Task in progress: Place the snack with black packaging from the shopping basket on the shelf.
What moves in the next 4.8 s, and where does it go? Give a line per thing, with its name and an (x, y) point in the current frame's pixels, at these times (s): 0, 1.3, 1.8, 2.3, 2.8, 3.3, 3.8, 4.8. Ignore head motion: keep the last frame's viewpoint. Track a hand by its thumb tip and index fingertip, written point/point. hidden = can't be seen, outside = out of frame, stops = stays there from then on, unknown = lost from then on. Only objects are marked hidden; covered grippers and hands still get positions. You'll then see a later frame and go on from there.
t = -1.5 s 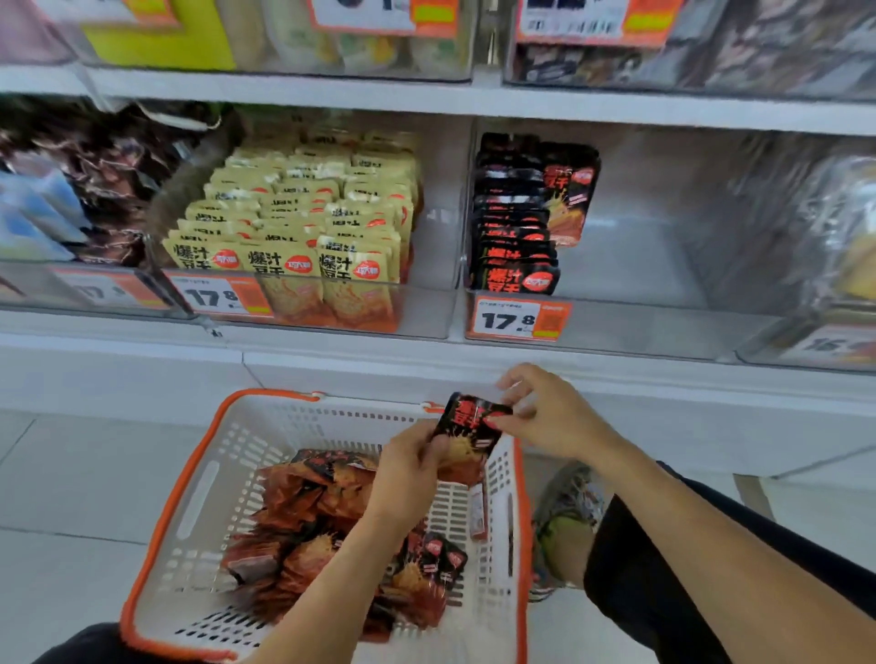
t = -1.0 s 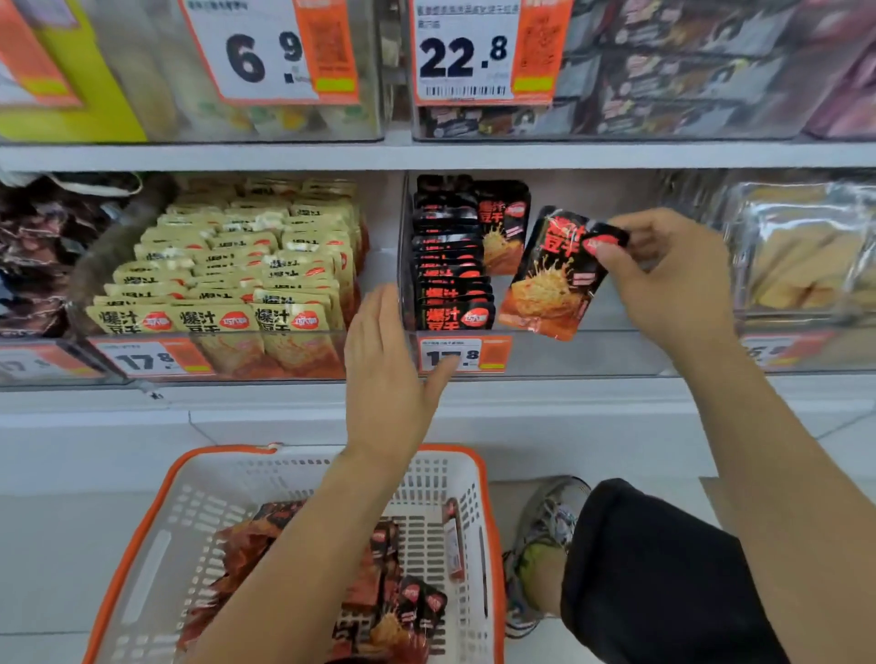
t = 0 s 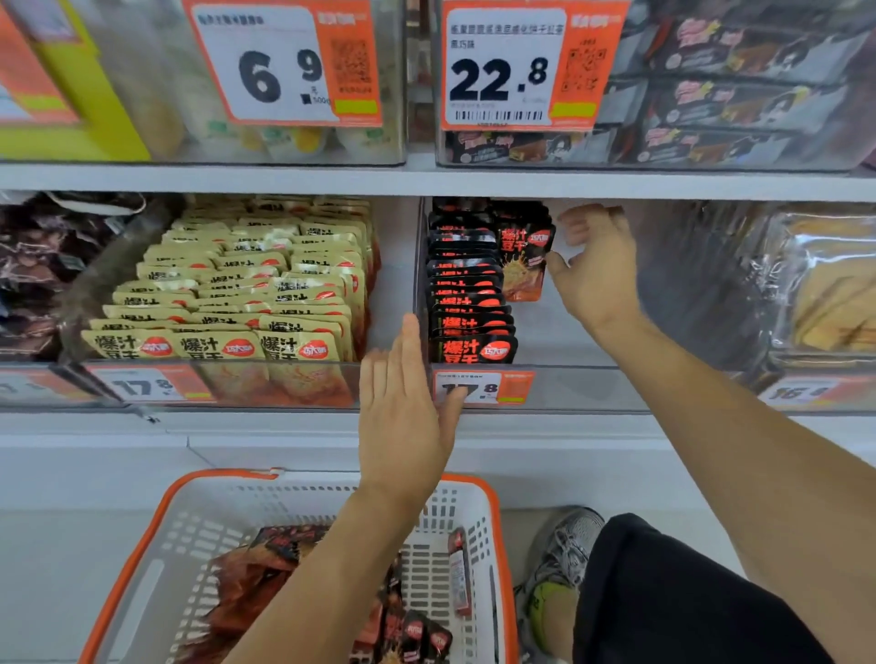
black and orange snack packet: hidden (403, 646) (475, 468) (567, 296) (522, 269) stops
black and orange snack packet: hidden hidden outside outside outside outside outside (432, 549)
left hand: (458, 380)/(405, 324) (382, 660)/(366, 628) (469, 489)/(456, 478) (467, 394)/(399, 329) (450, 387)/(395, 329) (414, 446)/(407, 406) outside (405, 570)/(407, 583)
right hand: (555, 254)/(563, 224) (408, 613)/(408, 595) (486, 468)/(478, 445) (579, 299)/(584, 280) (521, 265)/(542, 228) (518, 336)/(521, 327) (410, 640)/(408, 630) (426, 552)/(417, 509)

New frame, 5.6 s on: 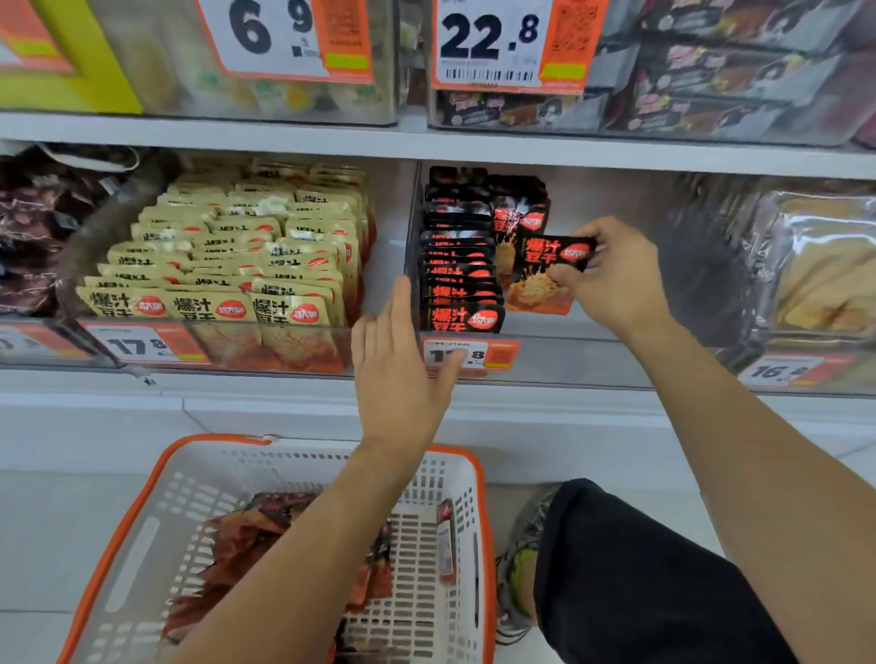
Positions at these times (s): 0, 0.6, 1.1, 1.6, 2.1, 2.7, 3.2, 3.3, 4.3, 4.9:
black and orange snack packet: (549, 272) (527, 252) (520, 252) (524, 254) (524, 254) hidden hidden hidden hidden hidden
black and orange snack packet: hidden hidden hidden hidden hidden (320, 515) (346, 515) (357, 499) (528, 254) (520, 254)
left hand: (463, 345)/(393, 281) (450, 348)/(393, 286) (448, 355)/(398, 283) (327, 451)/(329, 411) (266, 498)/(262, 487) (289, 484)/(280, 486) (332, 491)/(331, 490) (344, 467)/(341, 467) (467, 336)/(401, 265) (464, 333)/(403, 265)
right hand: (554, 271)/(570, 245) (535, 250)/(550, 220) (516, 251)/(555, 213) (549, 254)/(558, 232) (282, 512)/(288, 493) (314, 503)/(333, 514) (359, 519)/(373, 513) (367, 497)/(367, 482) (543, 274)/(555, 262) (551, 253)/(564, 248)

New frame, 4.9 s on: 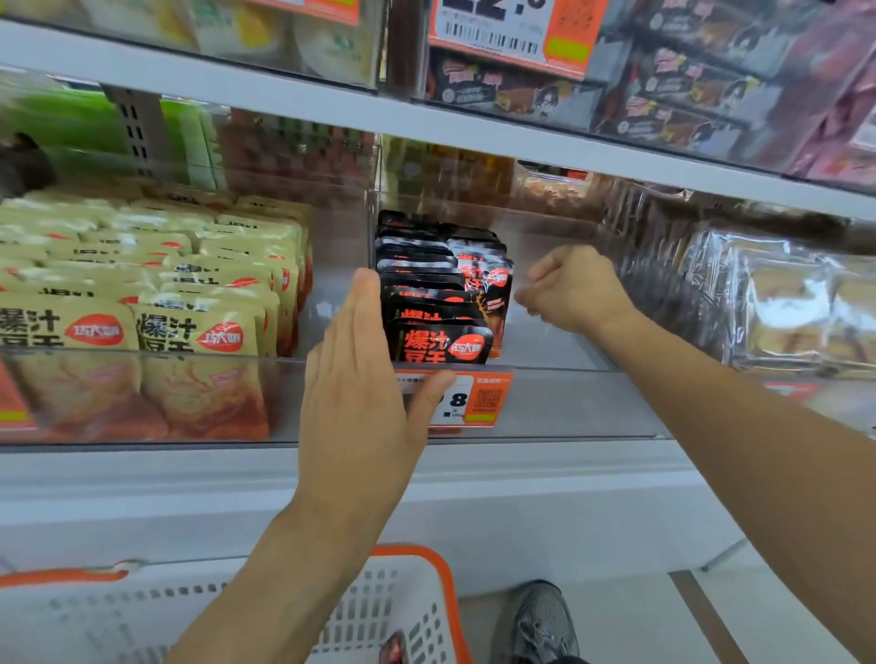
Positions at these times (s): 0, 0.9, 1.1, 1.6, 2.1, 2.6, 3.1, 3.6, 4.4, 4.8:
black and orange snack packet: hidden outside outside outside outside (413, 400) (518, 310) (492, 300) (511, 282) hidden
left hand: (451, 358)/(369, 276) outside outside outside outside (378, 418)/(347, 367) (437, 380)/(352, 294) (429, 384)/(355, 295) outside/(181, 659) outside
right hand: (518, 291)/(533, 286) outside outside outside outside (441, 414)/(450, 388) (533, 325)/(544, 306) (497, 314)/(520, 298) outside/(271, 649) outside

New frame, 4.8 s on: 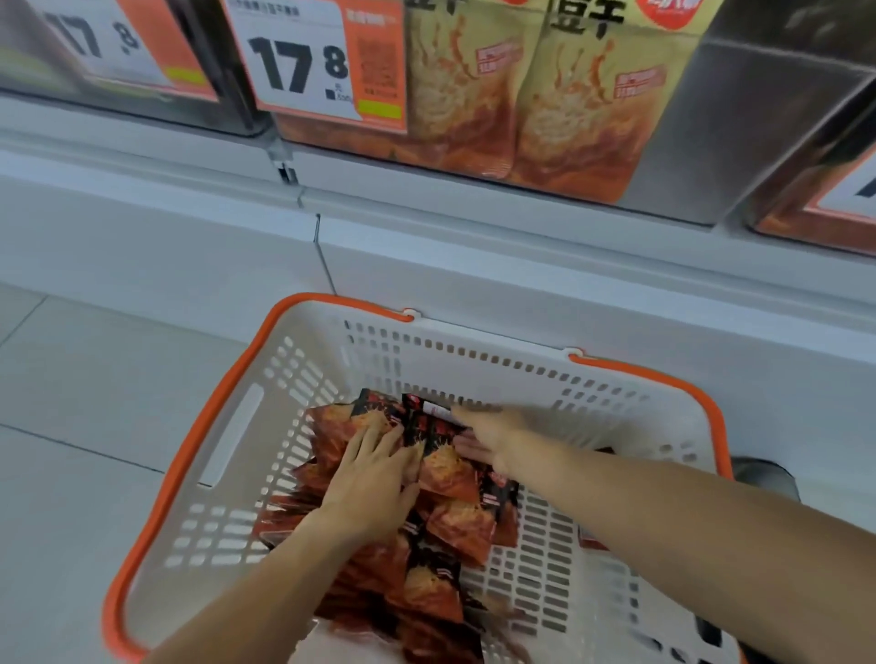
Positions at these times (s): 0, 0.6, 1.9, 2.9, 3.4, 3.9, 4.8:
black and orange snack packet: (441, 455) (452, 408) outside outside stops
black and orange snack packet: hidden hidden hidden hidden (402, 451) (396, 459) outside
left hand: (420, 470)/(418, 435) (445, 395)/(429, 388) outside (485, 380)/(481, 347) (399, 446)/(387, 427) (394, 457)/(370, 431) outside
right hand: (447, 411)/(460, 420) (474, 434)/(502, 414) outside (560, 344)/(556, 328) (394, 459)/(418, 414) (406, 464)/(397, 423) outside

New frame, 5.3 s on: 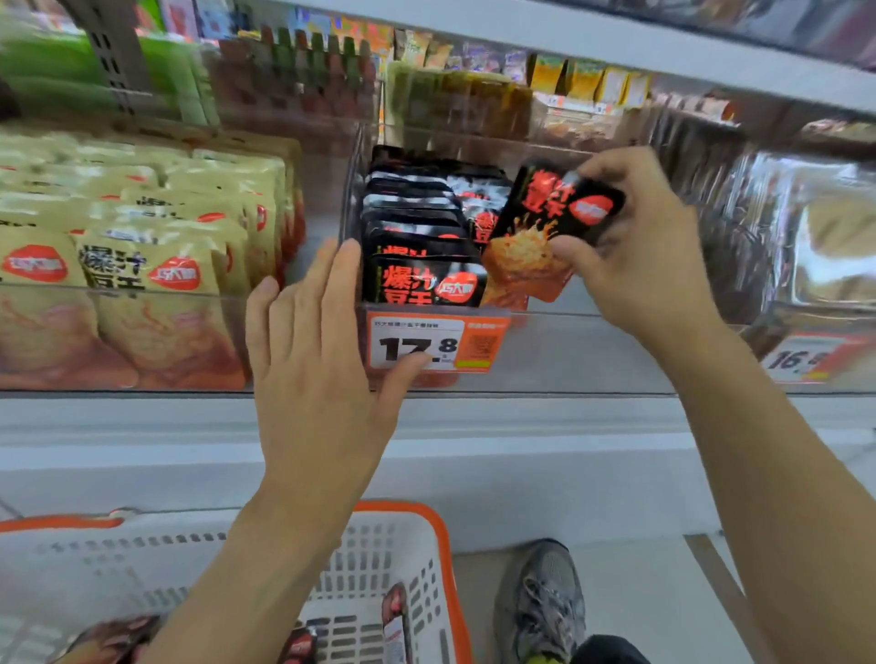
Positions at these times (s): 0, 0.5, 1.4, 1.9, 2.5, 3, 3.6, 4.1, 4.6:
black and orange snack packet: (545, 233) (503, 258) (507, 253) (507, 253) (507, 253) (507, 253) (507, 253) hidden hidden
black and orange snack packet: hidden hidden hidden hidden outside outside outside (589, 182) (516, 280)
left hand: (420, 340)/(331, 248) (414, 343)/(337, 250) (326, 489)/(314, 441) outside outside outside outside/(261, 655) (404, 287)/(366, 219) (434, 324)/(331, 215)
right hand: (555, 240)/(586, 181) (495, 278)/(529, 215) (518, 371)/(504, 324) outside outside outside outside/(320, 634) (631, 184)/(659, 138) (536, 260)/(551, 233)

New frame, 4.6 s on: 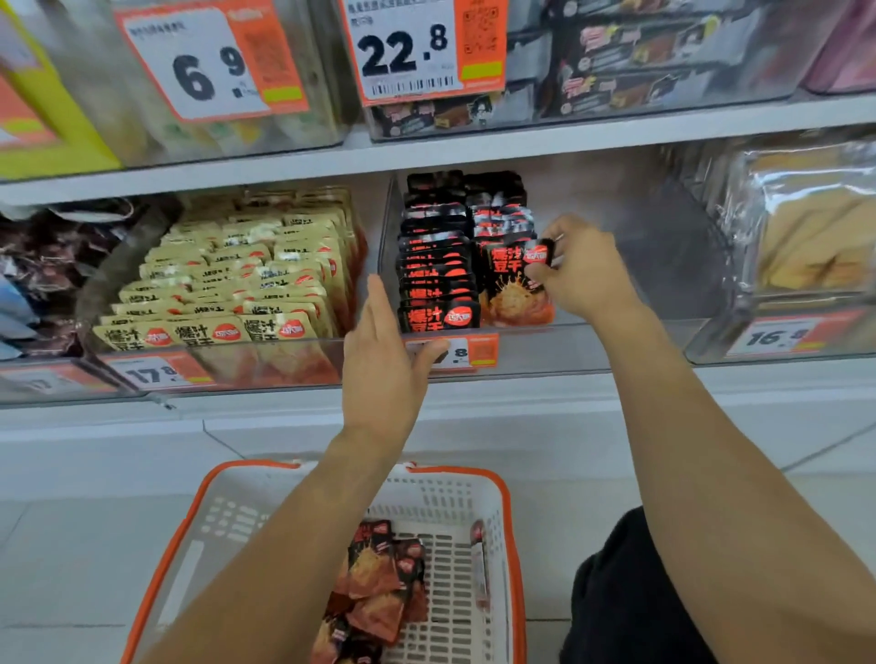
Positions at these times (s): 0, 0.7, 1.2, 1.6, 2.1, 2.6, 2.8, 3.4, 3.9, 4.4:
black and orange snack packet: (372, 559) (372, 559) (372, 559) (372, 559) (368, 562) (361, 534) (403, 481) (543, 269) (512, 296) (508, 280)
left hand: (444, 340)/(369, 277) (447, 334)/(369, 276) (353, 538)/(350, 522) (358, 657)/(338, 626) (342, 646)/(331, 628) (350, 513)/(369, 523) (392, 459)/(408, 471) (452, 343)/(372, 295) (447, 339)/(370, 295) (431, 348)/(369, 294)
right hand: (531, 269)/(545, 244) (523, 249)/(542, 227) (394, 488)/(386, 475) (404, 610)/(413, 602) (368, 571)/(389, 553) (363, 549)/(364, 532) (408, 476)/(401, 451) (555, 275)/(571, 255) (522, 311)/(541, 292) (510, 291)/(536, 247)

